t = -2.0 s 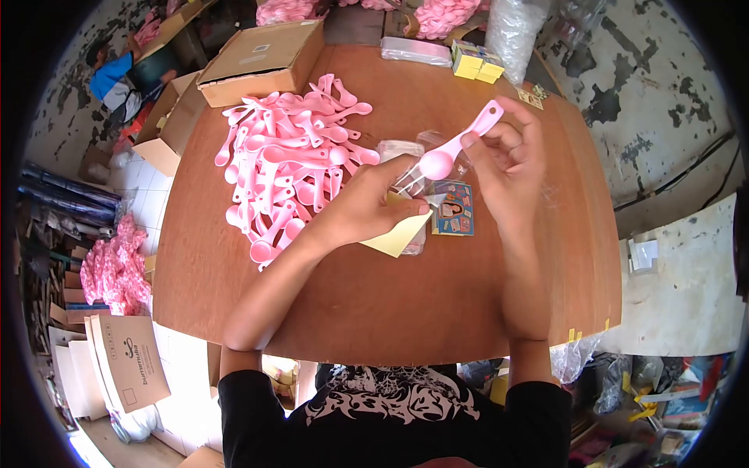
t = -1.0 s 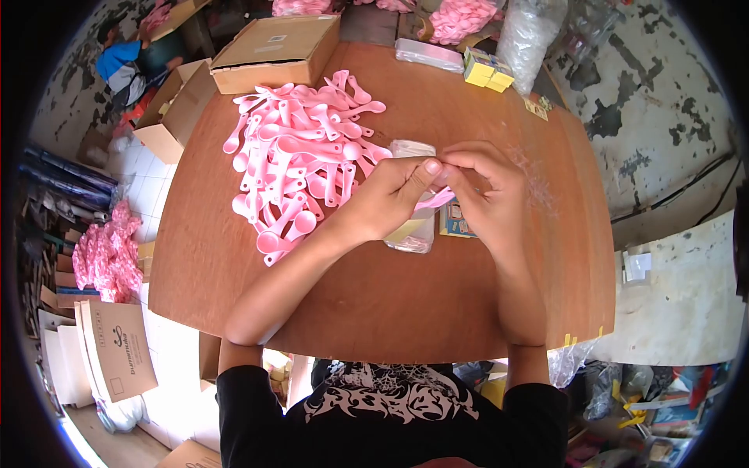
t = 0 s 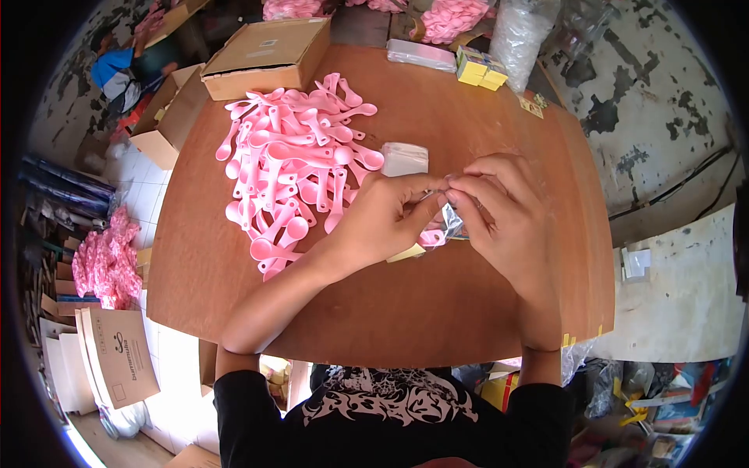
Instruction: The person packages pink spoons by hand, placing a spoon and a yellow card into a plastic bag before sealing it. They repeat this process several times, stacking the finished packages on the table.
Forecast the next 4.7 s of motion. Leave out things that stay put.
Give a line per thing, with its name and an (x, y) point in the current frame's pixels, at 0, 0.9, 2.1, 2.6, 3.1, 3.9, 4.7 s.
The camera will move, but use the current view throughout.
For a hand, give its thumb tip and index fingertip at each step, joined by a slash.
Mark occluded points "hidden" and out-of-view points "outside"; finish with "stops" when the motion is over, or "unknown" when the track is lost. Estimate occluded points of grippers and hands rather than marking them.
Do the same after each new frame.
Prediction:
pink plastic spoon: (429, 239) (436, 201) (425, 240) (412, 244) (410, 245) hidden hidden
yellow-backed card: (406, 253) (421, 215) (411, 272) (399, 275) (396, 277) (159, 372) hidden
clear plastic bag: (431, 233) (432, 199) (412, 258) (400, 264) (397, 268) (157, 372) hidden
left hand: (440, 197)/(449, 187) (428, 178)/(435, 157) (400, 223)/(401, 220) (383, 235)/(390, 231) (380, 235)/(387, 234) (151, 368)/(140, 367) (373, 241)/(382, 222)
right hand: (459, 187)/(466, 183) (531, 170)/(531, 163) (432, 226)/(423, 223) (427, 237)/(418, 234) (427, 242)/(418, 239) (432, 234)/(429, 229) (416, 221)/(415, 223)

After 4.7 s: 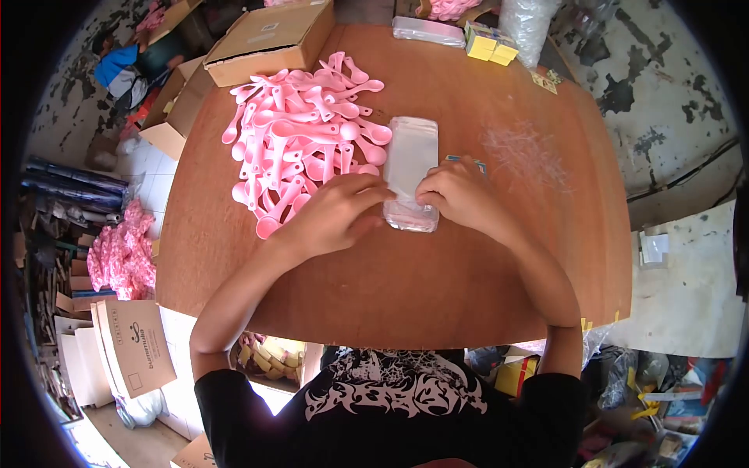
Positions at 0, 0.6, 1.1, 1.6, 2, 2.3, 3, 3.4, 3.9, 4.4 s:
yellow-backed card: (468, 164) (468, 164) (460, 184) (464, 174) (438, 164) (425, 190) (391, 215) (402, 229) (356, 270) (346, 238)
clear plastic bag: (411, 175) (413, 176) (411, 171) (403, 155) (405, 177) (411, 198) (417, 208) (422, 224) (410, 245) (390, 218)
left hand: (379, 215)/(387, 195) (392, 204)/(415, 161) (406, 150)/(406, 144) (398, 146)/(395, 121) (416, 190)/(426, 149) (423, 194)/(433, 153) (430, 180)/(436, 165) (442, 197)/(450, 184) (425, 250)/(435, 231) (411, 218)/(419, 192)
right hand: (425, 195)/(424, 197) (433, 183)/(432, 179) (462, 196)/(463, 185) (501, 183)/(502, 177) (490, 151)/(488, 146) (462, 170)/(465, 161) (439, 198)/(433, 185) (429, 224)/(425, 214) (380, 123)/(372, 109) (467, 73)/(457, 69)

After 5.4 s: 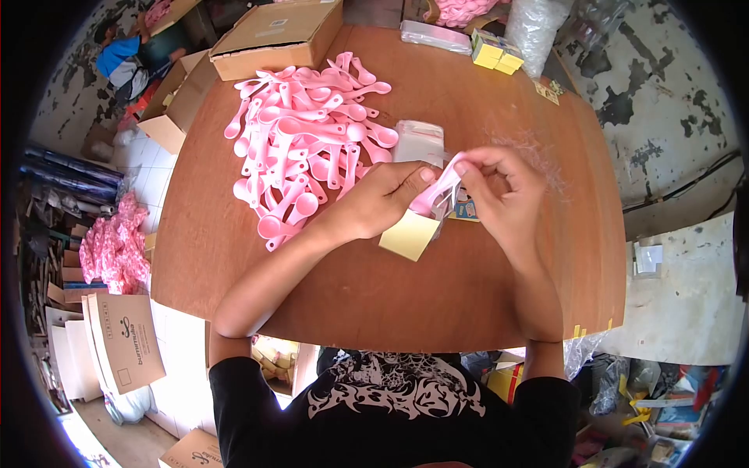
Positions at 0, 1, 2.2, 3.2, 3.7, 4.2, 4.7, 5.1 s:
pink plastic spoon: (438, 187) (448, 225) (455, 189) (453, 168) (452, 169) (456, 161) hidden hidden
yellow-backed card: (410, 235) (419, 241) (435, 194) (432, 207) (428, 209) (427, 198) hidden hidden
clear plastic bag: (423, 218) (452, 215) (447, 181) (433, 193) (430, 198) (429, 188) hidden hidden
left hand: (433, 171)/(441, 185) (440, 206)/(460, 187) (449, 226)/(459, 154) (415, 150)/(424, 142) (400, 153)/(422, 151) (422, 182)/(424, 130) (135, 344)/(119, 345) (191, 289)/(159, 277)
right hand: (464, 159)/(468, 152) (491, 178)/(494, 174) (468, 173)/(468, 170) (470, 164)/(460, 155) (472, 168)/(460, 165) (449, 189)/(463, 158) (508, 155)/(512, 131) (423, 217)/(425, 206)

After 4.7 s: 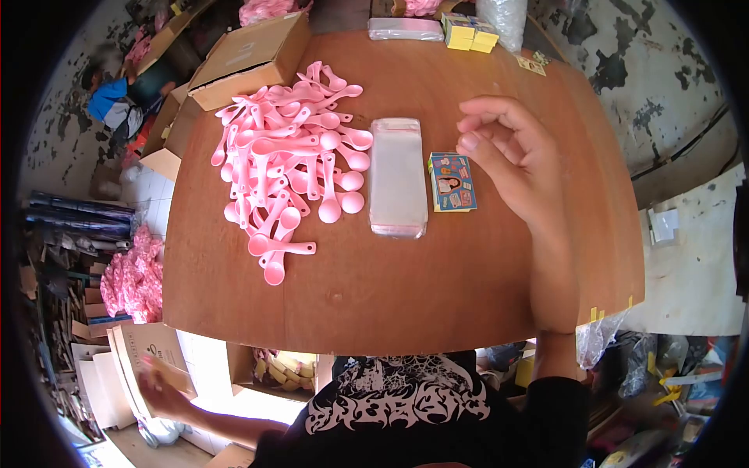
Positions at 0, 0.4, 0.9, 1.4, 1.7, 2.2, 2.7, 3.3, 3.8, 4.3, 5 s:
yellow-backed card: (452, 183) (452, 183) (452, 183) (452, 183) (452, 183) (452, 183) (425, 178) (419, 144) (378, 161) (340, 202) (259, 164)
clear plastic bag: (398, 178) (398, 178) (390, 179) (391, 177) (390, 176) (384, 168) (384, 147) (380, 160) (380, 187) (388, 205) (327, 130)
left hand: (153, 366)/(139, 369) (191, 311)/(161, 303) (362, 208)/(380, 188) (377, 196)/(383, 187) (374, 203)/(385, 178) (380, 171)/(380, 167) (372, 149)/(373, 136) (375, 160)/(376, 143) (398, 188)/(407, 165) (397, 177)/(408, 165) (338, 144)/(336, 116)
right hand: (461, 136)/(462, 109) (400, 216)/(401, 204) (404, 193)/(405, 196) (407, 186)/(408, 186) (418, 174)/(417, 173) (438, 189)/(434, 177) (463, 196)/(462, 187) (487, 133)/(486, 130) (442, 140)/(442, 135) (410, 195)/(400, 181) (396, 167)/(396, 167)

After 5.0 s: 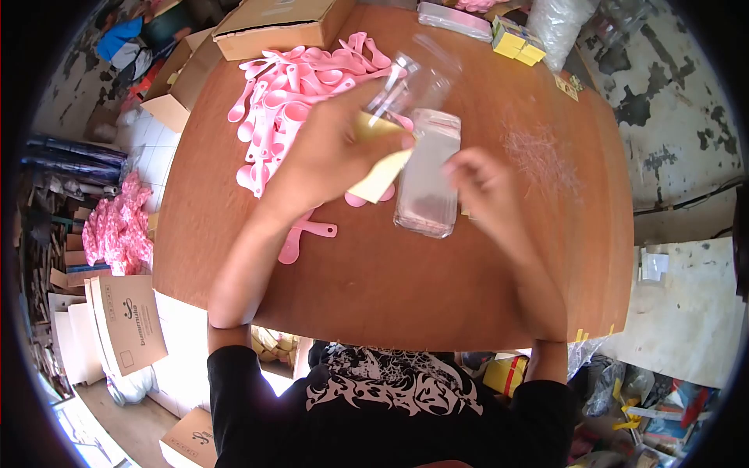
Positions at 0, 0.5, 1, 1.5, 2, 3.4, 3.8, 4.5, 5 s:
pink plastic spoon: (307, 226) (306, 222) (526, 166) (483, 166) (467, 185) (442, 195) (442, 235) (445, 214) (447, 200)
yellow-backed card: (378, 159) (364, 164) (388, 200) (430, 226) (420, 220) (444, 260) (428, 288) (455, 273) (450, 241)
clear plastic bag: (398, 117) (389, 112) (415, 153) (441, 179) (441, 184) (453, 185) (438, 224) (452, 221) (458, 178)
left hand: (412, 137)/(411, 104) (402, 127)/(402, 98) (422, 179)/(424, 142) (445, 208)/(453, 160) (446, 207)/(456, 150) (450, 179)/(453, 142) (452, 185)/(461, 170) (437, 214)/(466, 188) (441, 170)/(443, 151)
right hand: (450, 169)/(448, 168) (321, 226)/(325, 219) (544, 145)/(532, 140) (516, 122)/(498, 118) (477, 145)/(478, 131) (480, 142)/(480, 142) (477, 173)/(482, 163) (485, 186)/(488, 180) (554, 153)/(556, 145)

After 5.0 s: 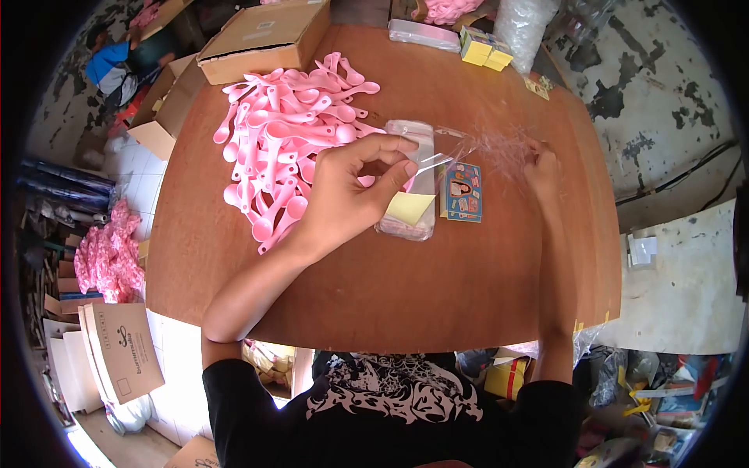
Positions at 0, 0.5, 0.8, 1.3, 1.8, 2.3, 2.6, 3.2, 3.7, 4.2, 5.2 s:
yellow-backed card: (408, 207) (415, 208) (417, 217) (424, 219) (427, 225) (418, 222) (124, 334) hidden hidden hidden hidden
clear plastic bag: (426, 173) (414, 179) (423, 191) (428, 200) (429, 210) (421, 209) (119, 330) hidden hidden hidden hidden
clear plastic bag: hidden hidden hidden hidden hidden hidden (420, 173) (407, 181) (411, 180) (409, 173) (406, 171)
left hand: (410, 167)/(411, 150) (416, 191)/(408, 135) (428, 203)/(433, 177) (415, 163)/(427, 162) (397, 167)/(422, 166) (409, 201)/(408, 171) (104, 323)/(88, 311) (204, 259)/(189, 240) (411, 188)/(416, 183) (400, 162)/(397, 153) (399, 171)/(396, 147)
right hand: (526, 150)/(527, 142) (435, 161)/(433, 154) (442, 171)/(437, 160) (453, 171)/(447, 162) (464, 177)/(454, 175) (449, 194)/(456, 169) (464, 173)/(466, 155) (408, 216)/(410, 210) (455, 206)/(456, 195) (468, 222)/(470, 209) (494, 189)/(496, 181)

